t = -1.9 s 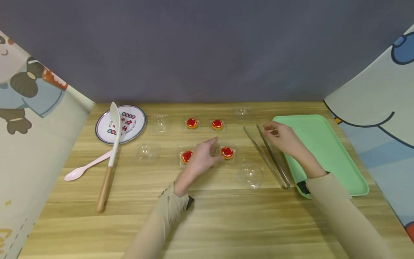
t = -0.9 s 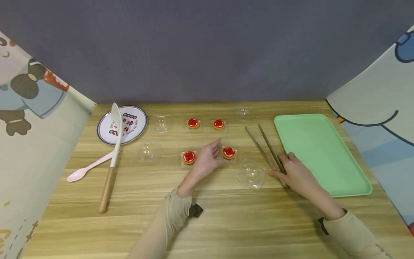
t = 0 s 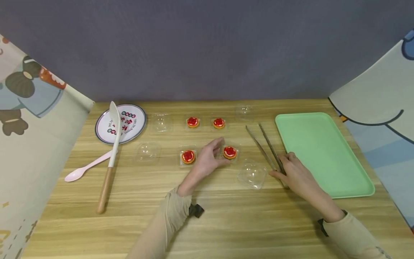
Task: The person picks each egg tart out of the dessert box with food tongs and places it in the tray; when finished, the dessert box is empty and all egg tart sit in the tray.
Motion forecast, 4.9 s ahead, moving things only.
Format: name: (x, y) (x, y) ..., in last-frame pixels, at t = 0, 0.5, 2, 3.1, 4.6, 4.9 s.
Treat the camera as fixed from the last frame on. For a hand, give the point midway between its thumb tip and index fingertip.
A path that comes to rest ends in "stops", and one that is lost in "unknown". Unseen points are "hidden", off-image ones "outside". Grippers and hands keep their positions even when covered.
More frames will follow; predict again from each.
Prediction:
metal food tongs: (270, 154) (267, 152) (278, 144) (268, 155) (268, 151) (273, 148)
red-topped egg tart: (230, 153) (226, 151) (225, 150) (225, 150) (227, 148) (234, 139)
right hand: (278, 166) (281, 164) (294, 152) (285, 160) (280, 157) (290, 153)

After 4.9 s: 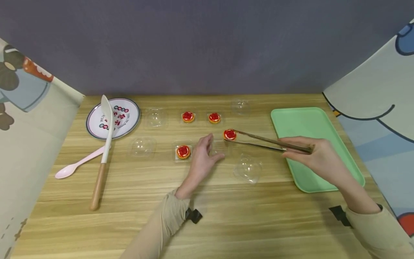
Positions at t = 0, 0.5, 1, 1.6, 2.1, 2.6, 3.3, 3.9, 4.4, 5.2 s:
metal food tongs: (269, 143) (292, 134) (306, 130) (316, 131) (317, 132) (317, 132) (308, 132) (271, 141) (247, 147) (223, 151)
red-topped egg tart: (230, 135) (256, 119) (273, 114) (283, 115) stops
left hand: (220, 145) (220, 145) (220, 146) (220, 145) (220, 145) (220, 146) (217, 141) (188, 143) (176, 147) (178, 152)
right hand: (285, 148) (308, 138) (321, 134) (331, 136) (332, 137) (332, 138) (326, 138) (289, 146) (263, 151) (237, 153)

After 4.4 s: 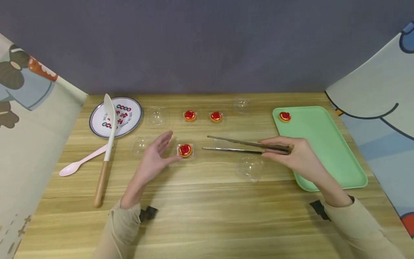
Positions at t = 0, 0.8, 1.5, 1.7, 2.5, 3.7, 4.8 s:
metal food tongs: (248, 146) (224, 149) (222, 147) (221, 147) (222, 147) (249, 137) (307, 128)
red-topped egg tart: (185, 150) (185, 150) (185, 150) (185, 150) (186, 149) (210, 130) (267, 111)
right hand: (264, 150) (238, 152) (236, 151) (234, 151) (234, 150) (263, 143) (323, 133)

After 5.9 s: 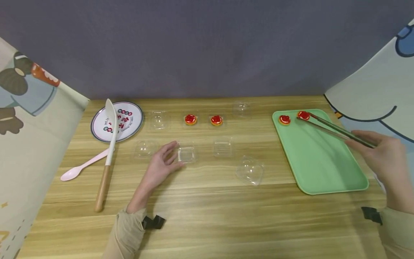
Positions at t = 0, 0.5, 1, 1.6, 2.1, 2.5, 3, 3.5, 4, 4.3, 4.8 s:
metal food tongs: (338, 132) (340, 132) (342, 133) (332, 128) (309, 128) (275, 125) (239, 125) (220, 123) (217, 121) stops
right hand: (353, 136) (356, 137) (358, 138) (348, 133) (321, 132) (291, 130) (253, 126) (235, 124) (230, 122) (228, 121) (226, 121)

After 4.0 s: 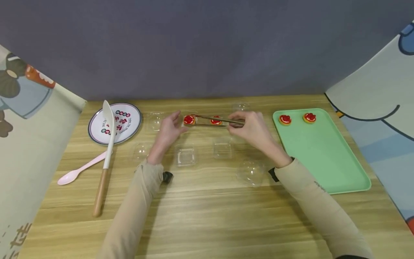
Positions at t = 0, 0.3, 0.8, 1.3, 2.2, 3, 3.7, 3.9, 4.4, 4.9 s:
metal food tongs: (217, 122) (217, 121) (216, 121) (218, 122) (230, 123) (263, 131) (295, 143) (303, 146) (324, 154) (330, 161)
red-topped egg tart: (189, 120) (189, 120) (190, 119) (190, 120) (199, 117) (227, 119) (258, 125) (266, 128) (286, 132) (292, 139)
right hand: (230, 123) (229, 122) (227, 122) (227, 124) (243, 126) (276, 136) (308, 149) (318, 153) (340, 161) (345, 170)

